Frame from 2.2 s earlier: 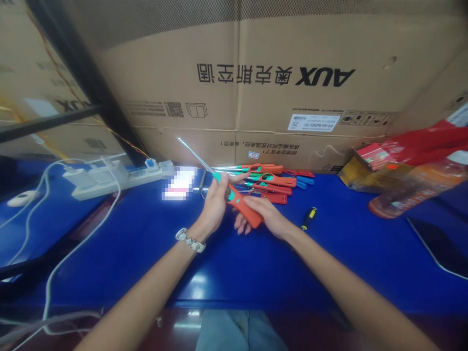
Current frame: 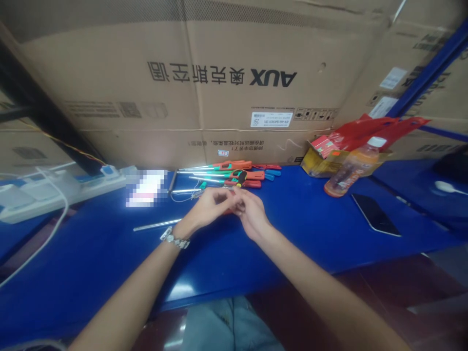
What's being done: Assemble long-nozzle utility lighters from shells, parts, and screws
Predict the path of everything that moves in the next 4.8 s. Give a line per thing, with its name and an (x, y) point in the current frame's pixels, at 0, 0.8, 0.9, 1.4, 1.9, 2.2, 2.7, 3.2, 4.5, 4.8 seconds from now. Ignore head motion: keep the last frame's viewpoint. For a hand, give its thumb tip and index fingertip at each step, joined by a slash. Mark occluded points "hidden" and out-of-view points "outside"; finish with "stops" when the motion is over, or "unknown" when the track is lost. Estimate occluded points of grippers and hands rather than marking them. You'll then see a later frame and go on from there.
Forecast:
orange long-nozzle lighter with teal collar: (199, 216) (199, 216) (199, 216) (199, 216) (199, 216) (199, 216) (199, 216) (199, 216) (199, 215) (186, 216)
black and yellow screwdriver: (238, 185) (238, 173) (236, 176) (223, 175) (207, 176) (225, 171) (238, 173) (236, 174) (241, 170) (237, 172)
left hand: (241, 195)/(238, 208) (184, 176)/(188, 176) (184, 177)/(187, 177) (169, 166)/(176, 171) (184, 175)/(186, 181) (195, 183)/(195, 181) (213, 194)/(211, 194) (210, 196)/(212, 197) (234, 213)/(231, 206) (221, 213)/(217, 207)
right hand: (233, 188)/(239, 196) (230, 170)/(234, 173) (227, 173)/(231, 176) (213, 176)/(218, 178) (199, 176)/(206, 177) (215, 171)/(220, 173) (230, 171)/(235, 174) (228, 172)/(233, 175) (232, 170)/(238, 170) (227, 175)/(232, 173)

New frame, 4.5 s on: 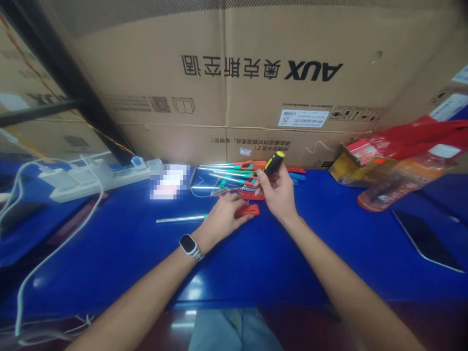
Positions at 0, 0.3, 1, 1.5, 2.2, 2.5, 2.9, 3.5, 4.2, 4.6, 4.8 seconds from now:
orange long-nozzle lighter with teal collar: (218, 214) (205, 213) (202, 214) stops
black and yellow screwdriver: (268, 172) (263, 174) (253, 180) (249, 181) (247, 180) (243, 177) (245, 179) stops
left hand: (253, 216)/(250, 208) (240, 214)/(236, 208) (237, 215)/(232, 207) (236, 215)/(232, 208) (250, 198)/(242, 200) (245, 197)/(245, 202) (245, 195)/(242, 195) (247, 197)/(246, 196) (248, 196)/(247, 195) (246, 196)/(247, 200) (243, 198)/(249, 202)
right hand: (258, 172)/(263, 172) (253, 176)/(257, 175) (243, 183)/(248, 179) (240, 185)/(245, 182) (236, 183)/(246, 184) (239, 184)/(239, 180) (235, 186)/(246, 187) (235, 187)/(243, 187) (237, 186)/(243, 185) (238, 186)/(238, 181) (240, 189)/(242, 187)

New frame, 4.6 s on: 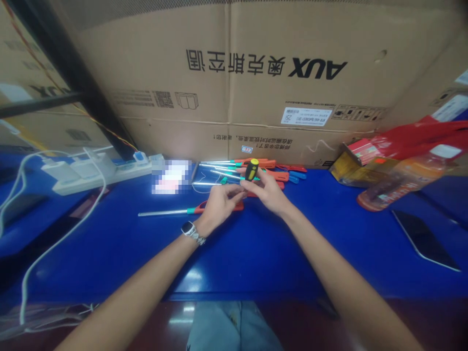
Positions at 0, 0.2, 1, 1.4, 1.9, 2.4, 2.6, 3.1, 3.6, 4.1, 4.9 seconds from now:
orange long-nozzle lighter with teal collar: (201, 209) (201, 209) (203, 210) (201, 211) (202, 212) (205, 210) (206, 210) (214, 207) (222, 204) (226, 176) (232, 169)
black and yellow screwdriver: (249, 176) (247, 177) (249, 176) (248, 177) (253, 178) (249, 174) (254, 172) (278, 206) (278, 209) stops
left hand: (248, 192)/(248, 196) (245, 194)/(250, 198) (244, 202)/(244, 195) (235, 210)/(232, 204) (235, 209)/(230, 204) (237, 209)/(235, 203) (237, 210)/(234, 203) (243, 217)/(243, 202) (243, 212)/(244, 205) (222, 173)/(212, 175) (238, 182)/(235, 186)
right hand: (240, 182)/(240, 177) (242, 184)/(243, 183) (238, 182)/(241, 181) (236, 179)/(241, 177) (236, 180)/(245, 180) (240, 181)/(247, 183) (243, 176)/(254, 179) (275, 205)/(282, 214) (246, 208)/(248, 203) (245, 189)/(249, 202) (254, 180)/(248, 169)

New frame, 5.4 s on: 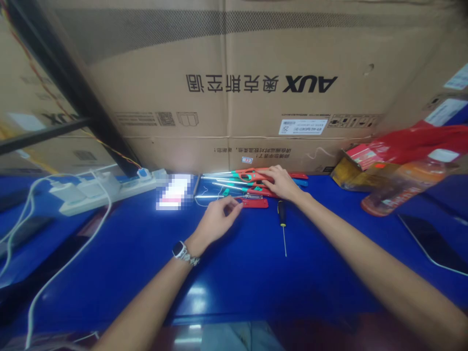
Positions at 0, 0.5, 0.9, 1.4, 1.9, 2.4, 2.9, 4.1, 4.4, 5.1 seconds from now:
red lighter shell half: hidden hidden hidden (294, 174) (303, 178) (237, 229) stops
red lighter shell half: (249, 203) (249, 203) (249, 203) (249, 203) (249, 203) (249, 203) (249, 203) (246, 210) (247, 211) (240, 211)
metal nozzle tube with wired igniter: (211, 197) (211, 197) (211, 197) (211, 197) (211, 197) (211, 197) (213, 197) (217, 199) (217, 200) (221, 185)
left hand: (243, 205)/(241, 212) (243, 207)/(239, 214) (270, 198)/(270, 201) (284, 173)/(286, 176) (289, 181)/(288, 182) (226, 239)/(226, 239) (215, 193)/(218, 191) (224, 203)/(222, 199) (220, 206)/(224, 203) (222, 188)/(223, 186)
right hand: (263, 181)/(255, 171) (266, 186)/(261, 174) (300, 192)/(293, 185) (304, 181)/(301, 176) (308, 185)/(308, 183) (250, 233)/(253, 230) (248, 196)/(246, 195) (246, 192)/(246, 191) (248, 193)/(245, 190) (254, 189)/(253, 186)

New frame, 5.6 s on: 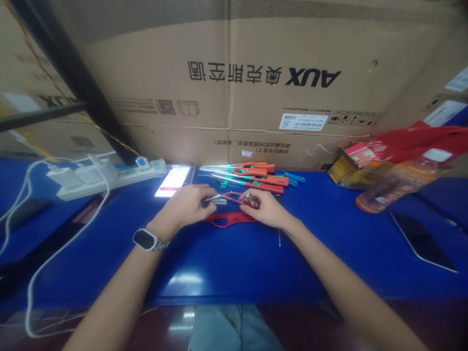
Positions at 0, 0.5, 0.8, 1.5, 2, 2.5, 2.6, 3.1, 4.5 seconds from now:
metal nozzle tube with wired igniter: (212, 199) (206, 211) (206, 210) (197, 209) (197, 209) (197, 210) (198, 210) (197, 210) (197, 205)
left hand: (211, 203)/(215, 203) (205, 216)/(209, 216) (218, 218)/(218, 209) (228, 224)/(227, 224) (227, 223)/(227, 224) (230, 225)/(229, 226) (229, 225)/(229, 226) (229, 226)/(228, 229) (233, 222)/(232, 225)
right hand: (241, 207)/(241, 202) (235, 217)/(238, 218) (233, 214)/(238, 218) (230, 214)/(228, 214) (236, 217)/(238, 215) (238, 217)/(237, 218) (237, 217)/(236, 218) (237, 219)/(236, 216) (245, 218)/(240, 217)

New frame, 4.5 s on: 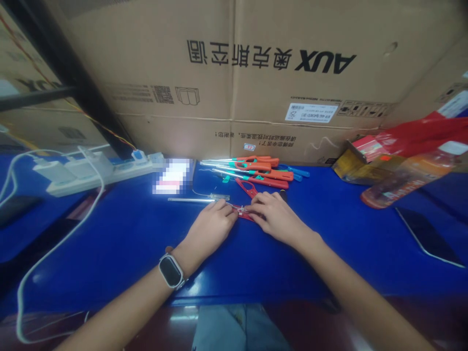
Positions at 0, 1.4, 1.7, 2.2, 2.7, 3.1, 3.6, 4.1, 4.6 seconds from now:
red lighter shell half: (243, 214) (236, 210) (235, 210) (234, 210) (236, 208) (235, 208) (235, 208) (239, 208) (239, 209)
left hand: (238, 218)/(235, 222) (207, 206)/(218, 199) (208, 202)/(218, 202) (209, 203)/(219, 204) (209, 204)/(218, 208) (211, 206)/(220, 204) (208, 204)/(213, 206) (227, 204)/(230, 205) (225, 206)/(228, 208)
right hand: (249, 214)/(244, 213) (247, 215)/(242, 207) stops

